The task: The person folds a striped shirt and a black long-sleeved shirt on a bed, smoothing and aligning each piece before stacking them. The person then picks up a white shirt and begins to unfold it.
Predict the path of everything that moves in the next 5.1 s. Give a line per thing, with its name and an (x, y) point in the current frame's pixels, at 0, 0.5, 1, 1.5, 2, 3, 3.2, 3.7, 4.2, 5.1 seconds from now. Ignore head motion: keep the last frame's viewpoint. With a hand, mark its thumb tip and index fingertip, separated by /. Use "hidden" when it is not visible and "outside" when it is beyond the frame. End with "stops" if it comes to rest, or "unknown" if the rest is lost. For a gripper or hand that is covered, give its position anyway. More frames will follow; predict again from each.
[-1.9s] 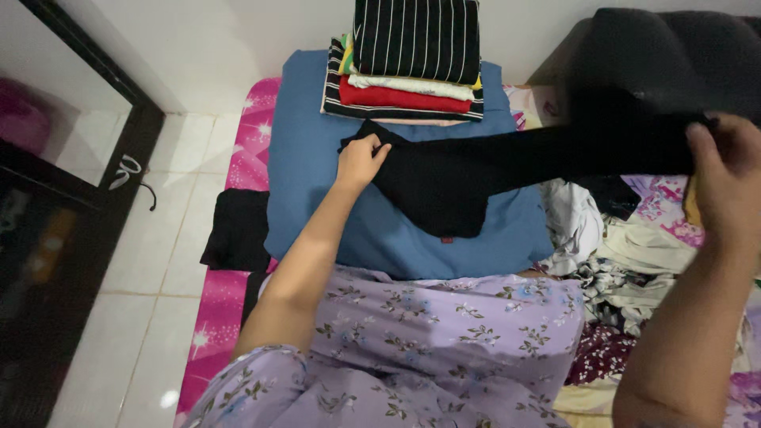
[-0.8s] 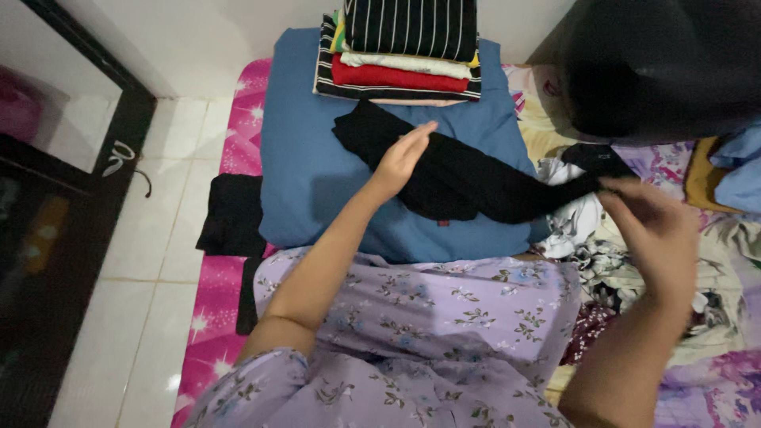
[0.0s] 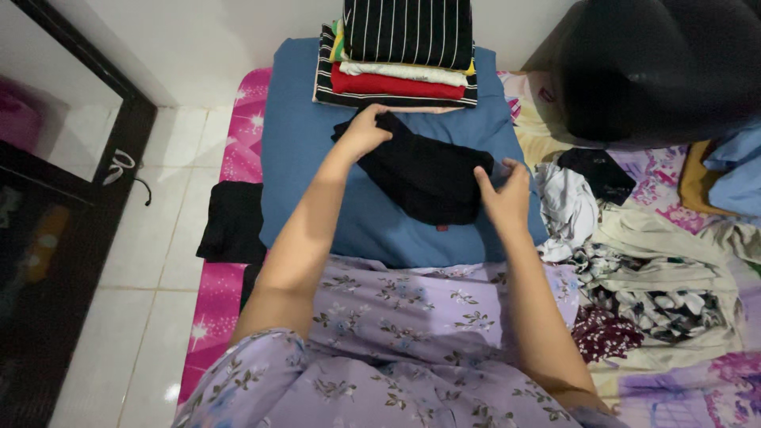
black long-sleeved shirt: (424, 172) (419, 173) (419, 173) (410, 170) (419, 177) (400, 156) (391, 157) (385, 152) (391, 139) (379, 138)
left hand: (390, 137)/(389, 113) (373, 131)/(367, 114) (372, 132)/(368, 109) (362, 131)/(362, 112) (387, 143)/(388, 120) (402, 175)/(387, 161) (360, 151)/(380, 148) (352, 142)/(358, 149) (377, 147)/(361, 117) (407, 168)/(377, 119)
right hand: (478, 172)/(506, 161) (482, 163)/(492, 163) (475, 171)/(494, 157) (446, 195)/(463, 157) (463, 190)/(482, 181) (458, 182)/(467, 158) (451, 181)/(452, 167) (433, 149)/(439, 147) (420, 129)/(423, 133) (369, 145)/(367, 116)

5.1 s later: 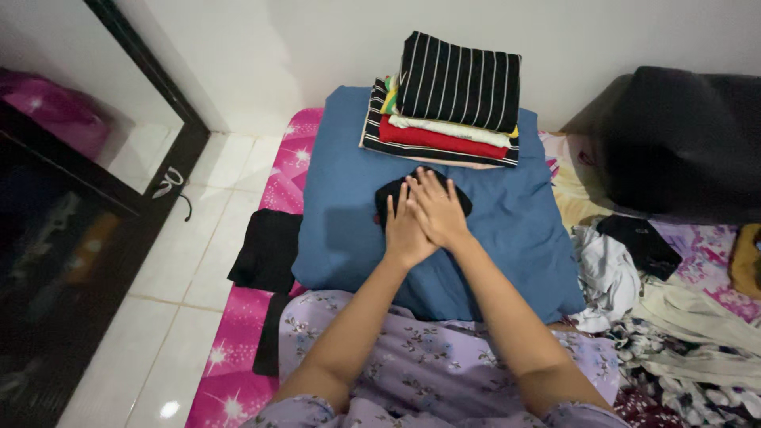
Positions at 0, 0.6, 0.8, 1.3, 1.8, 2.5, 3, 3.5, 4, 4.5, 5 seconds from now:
black long-sleeved shirt: (422, 197) (424, 215) (427, 221) (433, 231) (432, 249) (382, 235) (328, 212) (258, 228) (262, 242) (261, 253) (261, 253)
left hand: (446, 229)/(423, 181) (414, 208)/(400, 201) (417, 198)/(409, 199) (402, 190)/(414, 204) (413, 188)/(428, 204) (367, 215)/(381, 215) (340, 222)/(334, 203) (282, 234)/(261, 218) (278, 246)/(276, 242) (266, 249)/(224, 251) (285, 242)/(252, 219)
right hand: (411, 203)/(413, 176) (424, 183)/(438, 193) (436, 182)/(440, 200) (458, 193)/(445, 211) (454, 219)/(443, 210) (417, 218)/(400, 218) (363, 217)/(355, 201) (358, 203)/(348, 206) (383, 213)/(375, 211) (390, 216)/(381, 215) (410, 217)/(401, 214)

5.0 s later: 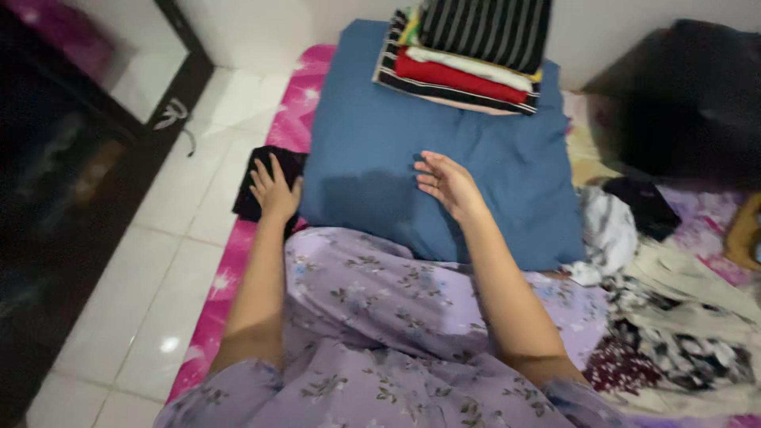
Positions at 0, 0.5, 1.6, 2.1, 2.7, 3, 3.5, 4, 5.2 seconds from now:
white shirt: (608, 233) (608, 233) (609, 213) (668, 147) (471, 129) (466, 126) (453, 147) (467, 144) (462, 149)
left hand: (304, 179)/(272, 152) (470, 154)/(471, 140) (468, 166)/(476, 156) (503, 170)/(508, 150) (415, 110)/(422, 105) (398, 101)/(390, 89) (438, 169)/(421, 151) (428, 99)/(431, 80) (380, 85)/(393, 85)
right hand: (434, 158)/(424, 155) (485, 156)/(468, 149) (603, 224)/(634, 212) (685, 174)/(706, 143) (577, 130)/(561, 126) (595, 129)/(581, 120) (510, 154)/(517, 150) (450, 185)/(452, 164) (514, 149)/(532, 126)

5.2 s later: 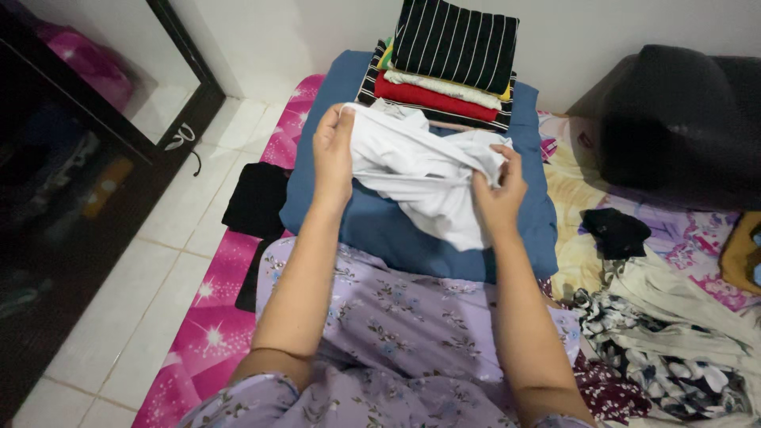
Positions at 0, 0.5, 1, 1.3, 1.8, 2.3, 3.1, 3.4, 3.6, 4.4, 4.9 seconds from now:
white shirt: (422, 169) (438, 179) (436, 190) (422, 179) (415, 165) (437, 190) (430, 196) (449, 187) (420, 166) (438, 190) (439, 202)
left hand: (347, 110)/(360, 111) (373, 173)/(366, 151) (382, 186)/(376, 172) (351, 119)/(353, 114) (302, 107)/(311, 97) (439, 207)/(442, 154) (408, 149)/(419, 135) (388, 176)/(385, 151) (343, 121)/(343, 96) (407, 223)/(405, 219) (390, 194)/(381, 161)
right hand: (478, 171)/(494, 150) (519, 166)/(516, 169) (539, 161)/(532, 161) (465, 192)/(477, 172) (505, 165)/(496, 157) (465, 198)/(455, 171) (477, 175)/(480, 160) (532, 162)/(550, 148) (507, 166)/(516, 152) (509, 165)/(494, 157) (505, 169)/(499, 157)

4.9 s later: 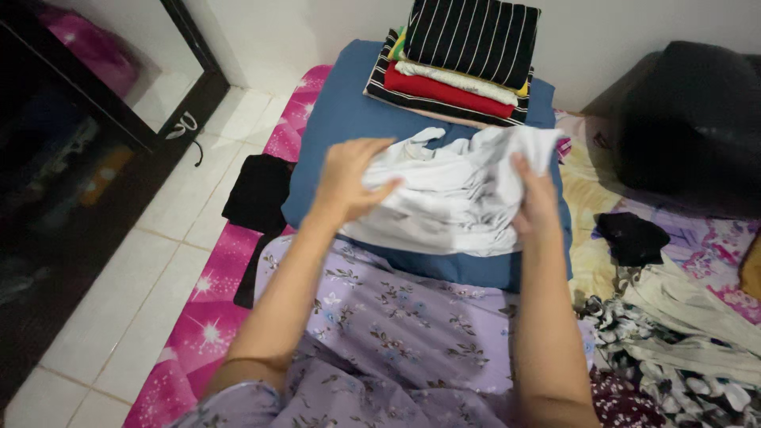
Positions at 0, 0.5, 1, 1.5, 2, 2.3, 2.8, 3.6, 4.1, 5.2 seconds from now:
white shirt: (446, 193) (439, 187) (454, 145) (429, 190) (441, 187) (444, 196) (448, 204) (444, 198) (440, 203) (431, 198)
left hand: (397, 182)/(388, 148) (412, 129)/(415, 119) (367, 72)/(368, 70) (450, 213)/(446, 125) (442, 128)/(453, 118) (452, 182)/(456, 116) (451, 173)/(457, 156) (425, 153)/(433, 136) (445, 178)/(449, 148) (425, 152)/(430, 145)
right hand: (515, 161)/(508, 149) (479, 202)/(490, 171) (611, 152)/(609, 140) (492, 189)/(490, 166) (493, 199)/(500, 162) (508, 182)/(507, 161) (513, 192)/(509, 164) (506, 186)/(497, 161) (490, 177)/(488, 163) (486, 176)/(475, 156)

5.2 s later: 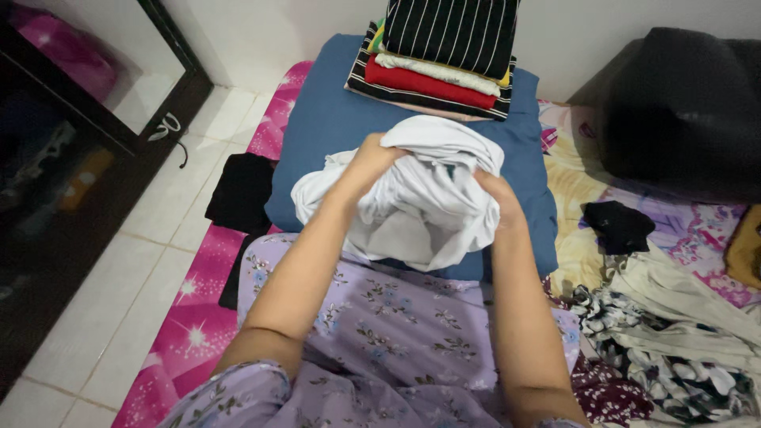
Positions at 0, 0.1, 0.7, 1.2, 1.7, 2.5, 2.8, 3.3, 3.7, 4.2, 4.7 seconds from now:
white shirt: (419, 194) (422, 193) (408, 192) (418, 185) (420, 139) (407, 156) (411, 160) (417, 162) (415, 147) (436, 163) (425, 164)
left hand: (411, 148)/(416, 141) (412, 153)/(424, 151) (409, 125)/(436, 127) (411, 136)/(406, 143) (378, 25)/(390, 20) (393, 194)/(361, 145) (364, 178)/(334, 152) (364, 140)/(377, 135) (326, 122)/(341, 107) (366, 146)/(388, 144) (339, 131)/(347, 127)
right hand: (472, 171)/(461, 151) (476, 167)/(464, 148) (452, 172)/(459, 149) (522, 151)/(512, 147) (603, 142)/(587, 150) (430, 184)/(430, 167) (524, 148)/(529, 140) (405, 191)/(425, 164) (497, 163)/(505, 140) (413, 188)/(421, 171) (473, 156)/(475, 161)

